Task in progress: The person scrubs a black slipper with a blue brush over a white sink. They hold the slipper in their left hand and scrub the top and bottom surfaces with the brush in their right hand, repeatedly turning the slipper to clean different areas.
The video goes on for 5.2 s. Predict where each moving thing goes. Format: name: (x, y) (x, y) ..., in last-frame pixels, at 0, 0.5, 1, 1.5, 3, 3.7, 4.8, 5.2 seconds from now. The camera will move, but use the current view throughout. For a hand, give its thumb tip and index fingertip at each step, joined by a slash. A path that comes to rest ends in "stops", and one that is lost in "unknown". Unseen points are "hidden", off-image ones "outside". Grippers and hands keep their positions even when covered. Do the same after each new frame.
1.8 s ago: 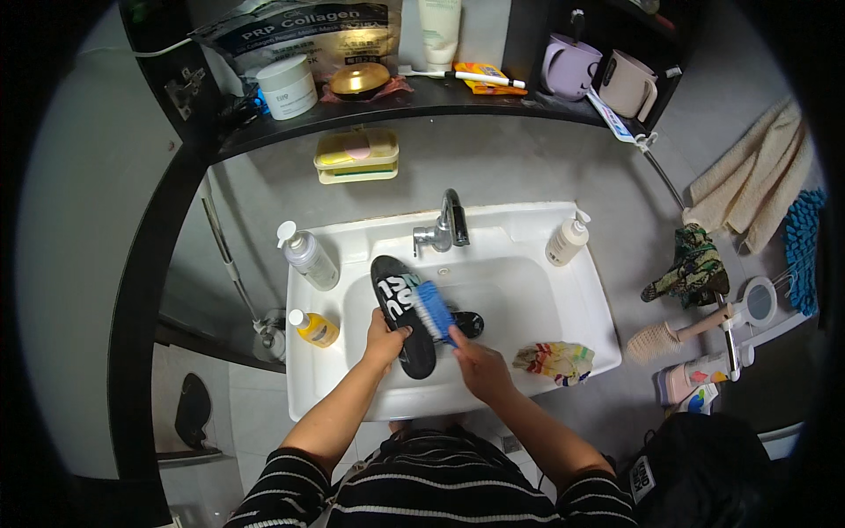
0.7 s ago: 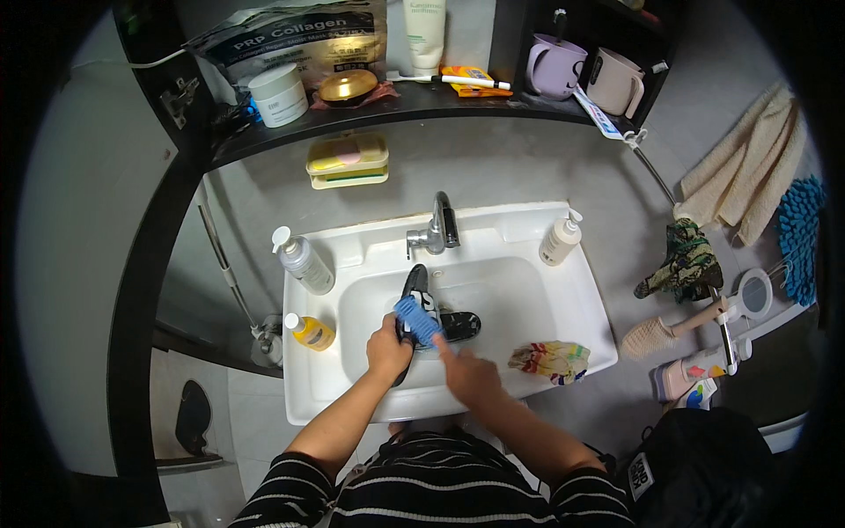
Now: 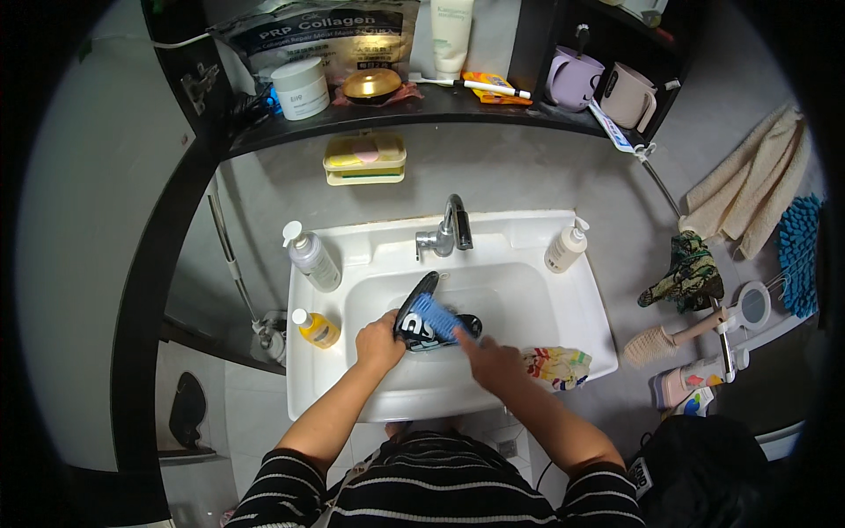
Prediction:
black slipper with lettered strap: (415, 319) (403, 323) (403, 318) (394, 327) (381, 306) (396, 304) (426, 319) (427, 314)
blue scrub brush: (437, 317) (441, 307) (424, 306) (428, 316) (429, 346) (431, 305) (436, 288) (425, 277)
left hand: (397, 337)/(399, 314) (400, 336)/(400, 314) (394, 323)/(397, 315) (376, 314)/(379, 318) (368, 296)/(375, 296) (379, 291)/(386, 285) (425, 323)/(418, 308) (431, 332)/(418, 307)
right hand: (477, 357)/(459, 328) (462, 348)/(457, 325) (452, 347)/(449, 320) (453, 358)/(449, 333) (453, 387)/(449, 363) (452, 350)/(449, 324) (458, 342)/(457, 321) (443, 334)/(443, 328)

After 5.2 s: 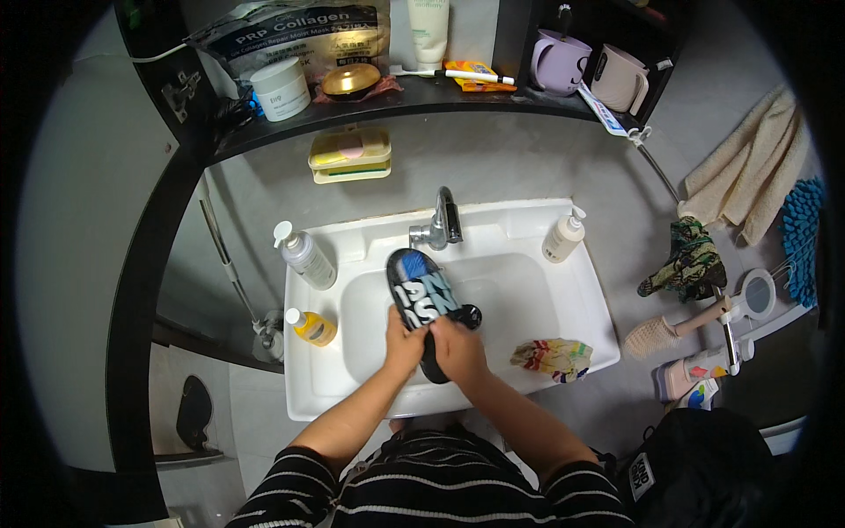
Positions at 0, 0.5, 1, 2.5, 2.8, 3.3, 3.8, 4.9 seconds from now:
black slipper with lettered strap: (421, 309) (388, 296) (402, 299) (405, 300) (396, 304) (411, 310) (407, 316) (403, 315)
blue scrub brush: (417, 272) (422, 326) (415, 312) (432, 301) (425, 328) (423, 313) (429, 307) (428, 300)
left hand: (426, 327)/(412, 302) (392, 308)/(381, 286) (360, 303)/(415, 289) (378, 293)/(420, 288) (370, 296)/(418, 298) (402, 308)/(431, 311) (422, 333)/(399, 298) (427, 337)/(381, 312)
right hand: (437, 329)/(437, 323) (447, 364)/(443, 340) (431, 350)/(427, 326) (447, 334)/(443, 308) (452, 366)/(445, 343) (436, 336)/(434, 311) (451, 349)/(449, 324) (437, 339)/(439, 317)

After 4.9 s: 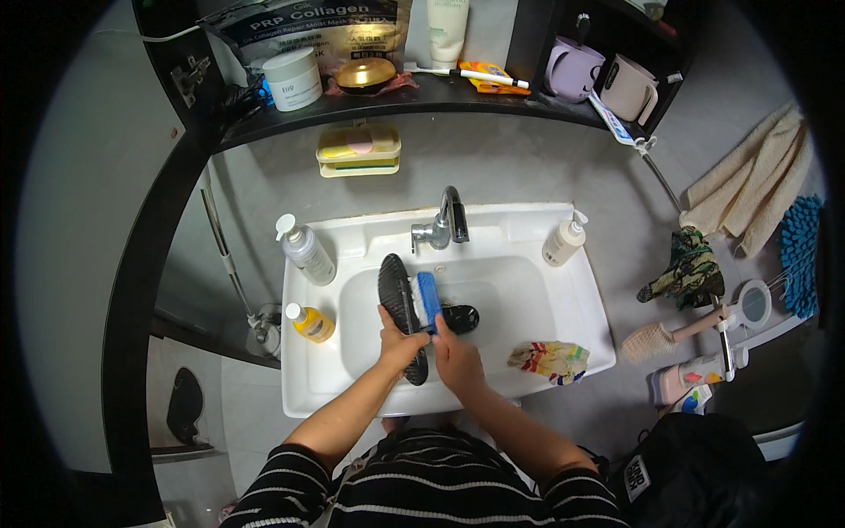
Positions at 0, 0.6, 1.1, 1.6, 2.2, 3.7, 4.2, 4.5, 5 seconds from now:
black slipper with lettered strap: (401, 314) (400, 325) (411, 337) (407, 324) (423, 320) (404, 321) (398, 300) (421, 306) (408, 304)
blue scrub brush: (428, 300) (427, 306) (479, 298) (434, 305) (437, 306) (438, 290) (445, 315) (423, 264) (419, 321)
left hand: (425, 336)/(380, 310) (411, 340)/(410, 327) (419, 347)/(405, 333) (412, 336)/(402, 320) (409, 336)/(404, 323) (392, 336)/(394, 319) (410, 313)/(402, 299) (429, 329)/(423, 311) (414, 326)/(410, 309)
right hand: (436, 338)/(438, 316) (448, 339)/(447, 318) (483, 320)/(485, 310) (457, 339)/(451, 319) (467, 343)/(456, 318) (464, 332)/(459, 306) (462, 356)/(459, 332) (434, 318)/(435, 314) (430, 348)/(430, 325)

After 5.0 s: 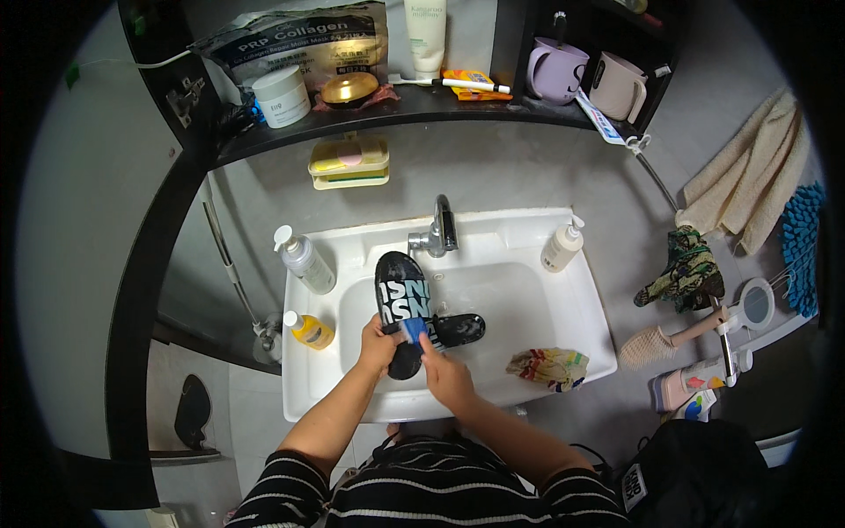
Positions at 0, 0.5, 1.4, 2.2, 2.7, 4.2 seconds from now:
blue scrub brush: (415, 329) (414, 278) (403, 299) (416, 337) (421, 324) (410, 329)
left hand: (411, 334)/(406, 316) (417, 344)/(410, 324) (402, 334)/(401, 307) (388, 313)/(398, 305) (397, 318)/(406, 315) (406, 314)/(405, 316)
right hand: (425, 355)/(425, 332) (425, 330)/(427, 314) (416, 334)/(413, 309) (444, 367)/(435, 346) (445, 356)/(437, 335) (445, 375)/(446, 352)

